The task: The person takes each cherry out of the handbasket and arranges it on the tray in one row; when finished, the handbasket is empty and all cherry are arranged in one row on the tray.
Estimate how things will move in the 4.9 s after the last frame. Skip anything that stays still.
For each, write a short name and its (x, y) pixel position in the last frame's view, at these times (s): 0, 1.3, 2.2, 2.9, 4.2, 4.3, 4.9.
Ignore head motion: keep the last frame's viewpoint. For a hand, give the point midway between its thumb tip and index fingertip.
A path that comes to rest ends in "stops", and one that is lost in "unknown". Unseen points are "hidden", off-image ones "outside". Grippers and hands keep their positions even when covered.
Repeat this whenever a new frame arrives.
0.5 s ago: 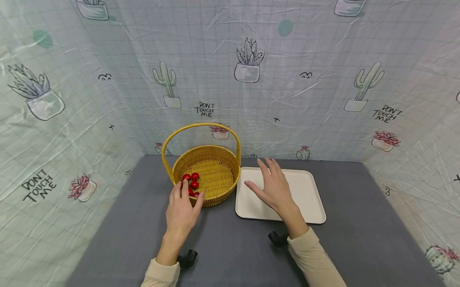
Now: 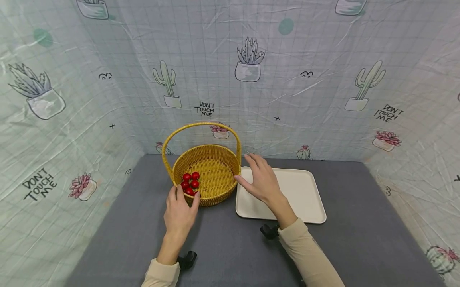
red cherry: (197, 194) (197, 194) hidden (197, 192) (205, 174) (206, 172) (223, 167)
right hand: (239, 167) (198, 176) (190, 192) (193, 192) (200, 175) (202, 174) (220, 168)

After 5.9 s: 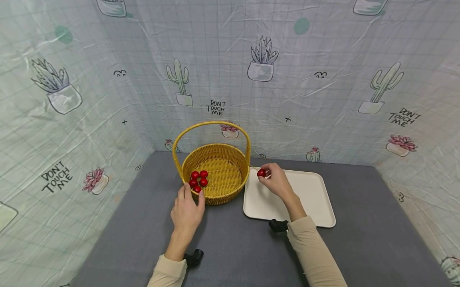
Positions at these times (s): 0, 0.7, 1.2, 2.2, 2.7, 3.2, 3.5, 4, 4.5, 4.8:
red cherry: (261, 173) (257, 180) stops
right hand: (259, 174) (255, 181) (253, 182) (252, 169) (238, 164) (216, 169) (208, 175) (199, 185) (193, 191) (194, 193)

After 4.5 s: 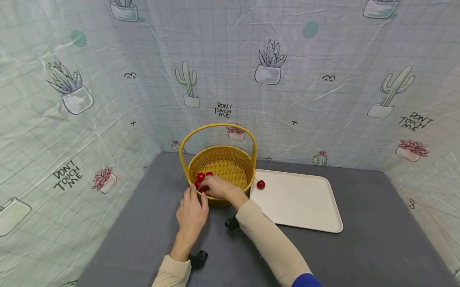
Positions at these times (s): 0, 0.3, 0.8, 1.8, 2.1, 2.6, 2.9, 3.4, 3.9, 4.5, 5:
red cherry: (203, 190) (204, 190) (206, 189) (215, 188) (216, 185) (220, 180) (223, 177) (238, 174) (259, 175) (273, 183) (274, 186)
right hand: (199, 193) (200, 194) (200, 193) (211, 190) (211, 187) (215, 180) (220, 179) (235, 175) (256, 177) (271, 183) (272, 187)

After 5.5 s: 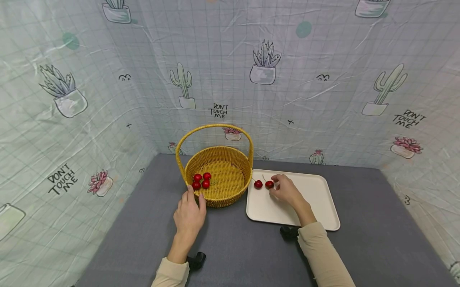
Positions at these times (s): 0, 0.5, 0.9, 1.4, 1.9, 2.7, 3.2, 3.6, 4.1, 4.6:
red cherry: (206, 184) (206, 184) (206, 184) (206, 184) (206, 184) (205, 186) (207, 187) (208, 188) (215, 183) (224, 178)
right hand: (270, 185) (266, 173) (254, 167) (229, 168) (212, 178) (202, 190) (202, 191) (203, 191) (209, 186) (220, 180)

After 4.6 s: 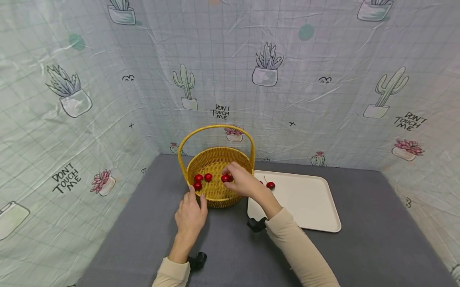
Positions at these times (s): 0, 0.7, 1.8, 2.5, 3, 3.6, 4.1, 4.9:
red cherry: (226, 179) (254, 178) (283, 185) (283, 187) stops
right hand: (222, 180) (252, 180) (282, 186) (282, 188) (283, 180) (262, 164) (227, 166) (200, 182)

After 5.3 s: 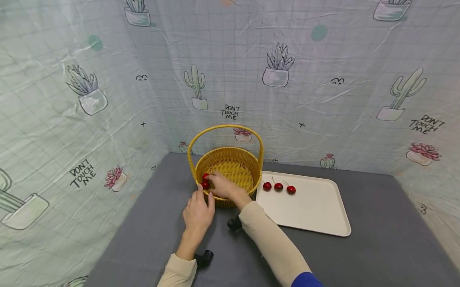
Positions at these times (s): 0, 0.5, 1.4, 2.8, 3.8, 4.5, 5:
red cherry: (206, 185) (210, 188) (216, 183) (260, 179) (301, 188) stops
right hand: (205, 185) (205, 192) (211, 185) (258, 182) (300, 189) (304, 192) (306, 188)

